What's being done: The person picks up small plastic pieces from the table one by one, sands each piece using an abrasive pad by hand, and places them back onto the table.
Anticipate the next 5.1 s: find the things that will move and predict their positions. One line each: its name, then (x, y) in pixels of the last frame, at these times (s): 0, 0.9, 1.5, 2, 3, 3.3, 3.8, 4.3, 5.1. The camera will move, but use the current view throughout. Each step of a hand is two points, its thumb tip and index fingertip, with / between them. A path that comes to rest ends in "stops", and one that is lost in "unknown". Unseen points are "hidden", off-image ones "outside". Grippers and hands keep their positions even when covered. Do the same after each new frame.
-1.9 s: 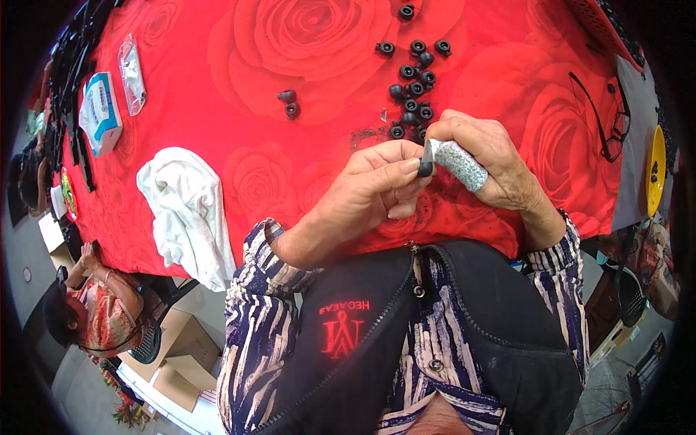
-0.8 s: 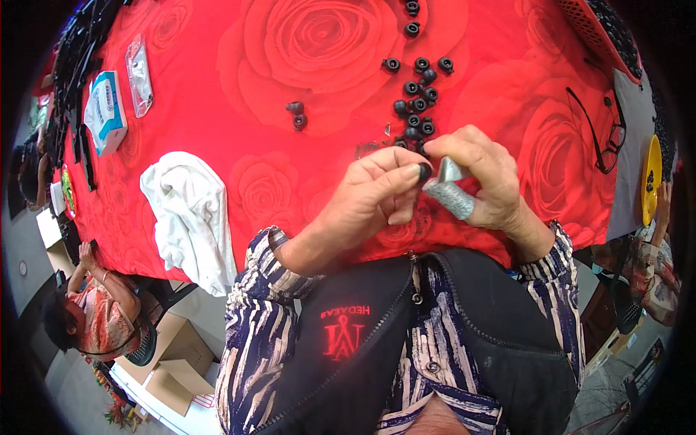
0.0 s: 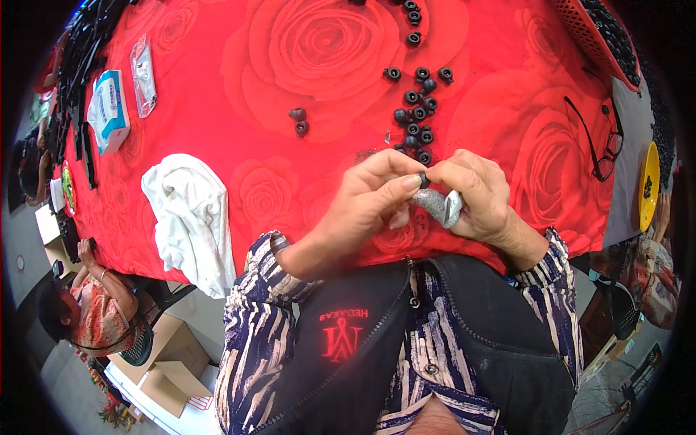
small trimming knife with wrapped handle: (452, 204) (449, 201) (458, 215) (451, 227) (429, 163) (429, 164) (413, 194) (426, 159) (428, 164)
small round black plastic piece: (422, 181) (425, 187) (424, 200) (419, 183) (418, 178) (419, 178) (396, 154) (415, 173) (415, 172)
left hand: (411, 180)/(421, 177) (412, 185)/(415, 179) (413, 197)/(423, 196) (411, 185)/(421, 181) (407, 175)/(419, 169) (406, 175)/(418, 170) (387, 157)/(402, 153) (403, 168)/(415, 164) (402, 166)/(416, 165)
right hand: (423, 196)/(433, 171) (425, 201)/(427, 175) (421, 214)/(423, 184) (425, 204)/(431, 181) (432, 187)/(431, 152) (433, 183)/(430, 154) (428, 202)/(422, 174) (428, 180)/(429, 150) (432, 181)/(430, 153)

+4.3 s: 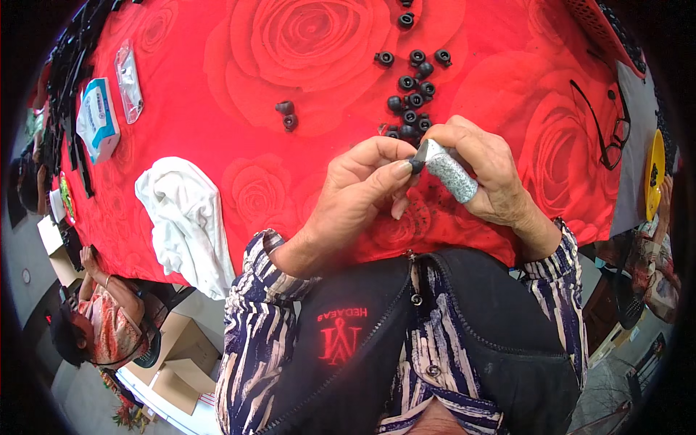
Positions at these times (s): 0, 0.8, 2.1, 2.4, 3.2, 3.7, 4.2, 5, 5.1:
small trimming knife with wrapped handle: (427, 149) (430, 154) (428, 152) (417, 184) (444, 210) (462, 164) (448, 146) (440, 174) (445, 181)
small round black plastic piece: (415, 165) (415, 163) (411, 165) (403, 154) (421, 173) (317, 100) (304, 108) stops
small round black plastic piece: (393, 134) (393, 134) (393, 134) (393, 134) (393, 134) (393, 134) (395, 137) (433, 175) (434, 185)
left hand: (402, 160)/(415, 155) (401, 158)/(416, 155) (398, 159)/(413, 156) (393, 153)/(408, 151) (407, 163)/(425, 171) (316, 104)/(312, 96) (390, 134)/(388, 113) (410, 150)/(419, 139) (413, 163)/(420, 154)
right hand: (430, 172)/(430, 139) (434, 172)/(432, 142) (432, 171)/(431, 140) (427, 197)/(423, 172) (428, 192)/(427, 163) (434, 155)/(451, 143) (434, 141)/(442, 129) (419, 175)/(428, 151) (419, 181)/(425, 159)

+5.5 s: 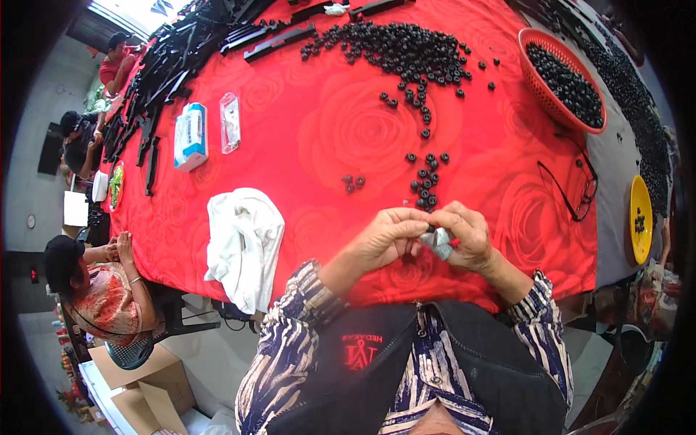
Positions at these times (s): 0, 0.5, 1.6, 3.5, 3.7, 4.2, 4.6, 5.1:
small trimming knife with wrapped handle: (440, 236) (452, 242) (433, 217) (422, 244) (452, 215) (448, 258) (443, 221) (432, 218)
small round black plastic piece: (431, 228) (432, 234) (424, 226) (416, 213) (421, 220) (427, 230) (424, 225) (424, 225)
left hand: (418, 223)/(429, 221) (421, 230)/(431, 230) (417, 227)/(425, 224) (410, 216)/(421, 217) (411, 219)/(423, 219) (422, 228)/(435, 233) (415, 223)/(425, 225) (415, 222)/(426, 224)

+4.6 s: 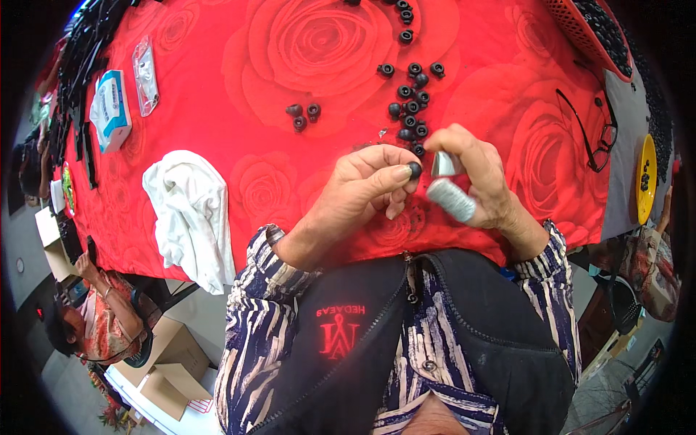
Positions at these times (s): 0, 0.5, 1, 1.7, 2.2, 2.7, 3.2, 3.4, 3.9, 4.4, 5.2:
small trimming knife with wrapped handle: (443, 164) (424, 157) (423, 154) (425, 158) (426, 158) (424, 160) (424, 158) (424, 168) (445, 212) (468, 132) (458, 141)
small round black plastic piece: (414, 171) (415, 172) (414, 169) (415, 171) (416, 171) (414, 171) (415, 170) (412, 165) (419, 176) (308, 101) (298, 92)
small round black plastic piece: (395, 109) (395, 109) (395, 109) (395, 109) (395, 109) (395, 109) (395, 109) (395, 109) (395, 109) (395, 109) (414, 126)
left hand: (402, 167)/(414, 166) (402, 166)/(417, 165) (399, 164)/(415, 163) (401, 165)/(416, 165) (402, 165)/(416, 164) (401, 166)/(415, 165) (402, 165)/(415, 163) (397, 160)/(412, 160) (410, 170)/(427, 172) (309, 107)/(303, 102) (402, 124)/(403, 113)
right hand: (427, 187)/(432, 154) (428, 177)/(425, 147) (427, 178)/(425, 146) (430, 180)/(425, 149) (429, 178)/(426, 148) (429, 178)/(424, 149) (429, 178)/(426, 149) (427, 186)/(423, 157) (426, 188)/(426, 163) (447, 122)/(452, 114) (438, 139)/(442, 124)

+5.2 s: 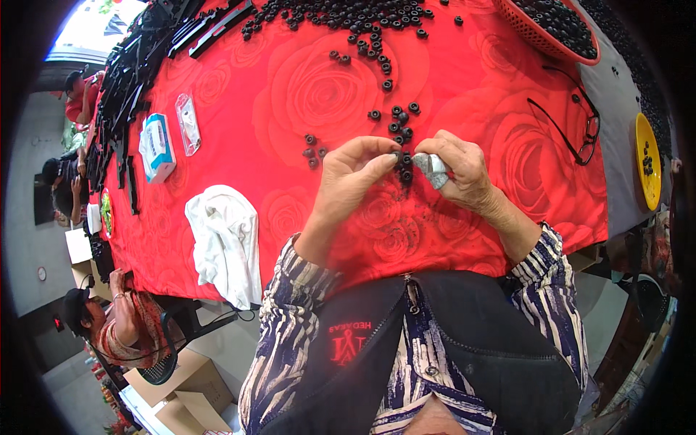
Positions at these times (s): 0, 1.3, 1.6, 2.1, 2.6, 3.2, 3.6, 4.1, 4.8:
small trimming knife with wrapped handle: (437, 164) (442, 192) (443, 201) (443, 217) (417, 162) (417, 166) (418, 166) (430, 155) (418, 166)
small round black plastic piece: (397, 157) (415, 186) (414, 181) (407, 174) stops
left hand: (390, 157)/(390, 148) (404, 179)/(418, 181) (407, 184)/(420, 184) (399, 175)/(413, 171) (395, 172)/(412, 168) stops
right hand: (422, 166)/(421, 151) (418, 200)/(413, 176) (419, 203)/(410, 173) (423, 198)/(419, 179) (424, 177)/(417, 156) (423, 183)/(417, 159) (422, 182)/(417, 158) (432, 169)/(427, 149) (422, 179)/(419, 159)

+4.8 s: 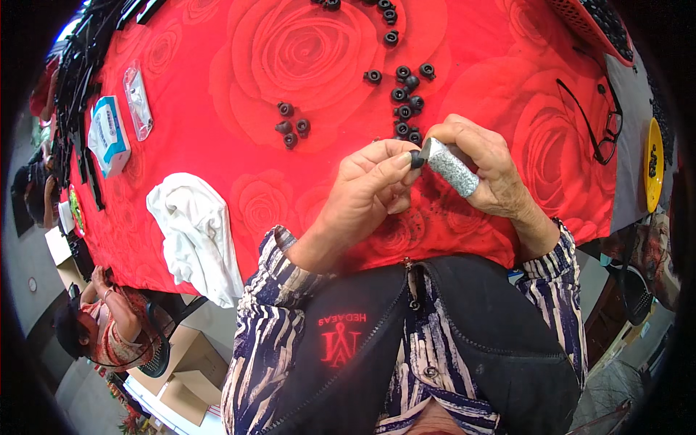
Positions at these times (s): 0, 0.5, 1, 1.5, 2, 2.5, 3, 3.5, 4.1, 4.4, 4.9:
small trimming knife with wrapped handle: (430, 148) (431, 146) (433, 145) (447, 186) (452, 188) (460, 202) (468, 209) (465, 146) (435, 151) (436, 157) (422, 189)
small round black plastic piece: (416, 160) (419, 160) (418, 158) (428, 166) (434, 179) (430, 174) (432, 174) (427, 167) (426, 168) (427, 173) (404, 148)
left hand: (400, 153)/(415, 151) (403, 155)/(417, 152) (402, 153)/(416, 150) (408, 158)/(424, 159) (414, 170)/(427, 175) (417, 170)/(433, 168) (417, 171)/(433, 168) (416, 169)/(430, 163) (414, 166)/(427, 161) (418, 170)/(429, 167) (400, 154)/(413, 153)
right hand: (434, 165)/(432, 138) (436, 167)/(434, 139) (435, 167)/(433, 138) (427, 184)/(434, 153) (429, 196)/(428, 170) (432, 194)/(427, 167) (433, 191)/(440, 166) (453, 174)/(445, 143) (444, 172)/(433, 143) (446, 177)/(434, 150) (440, 190)/(433, 163)

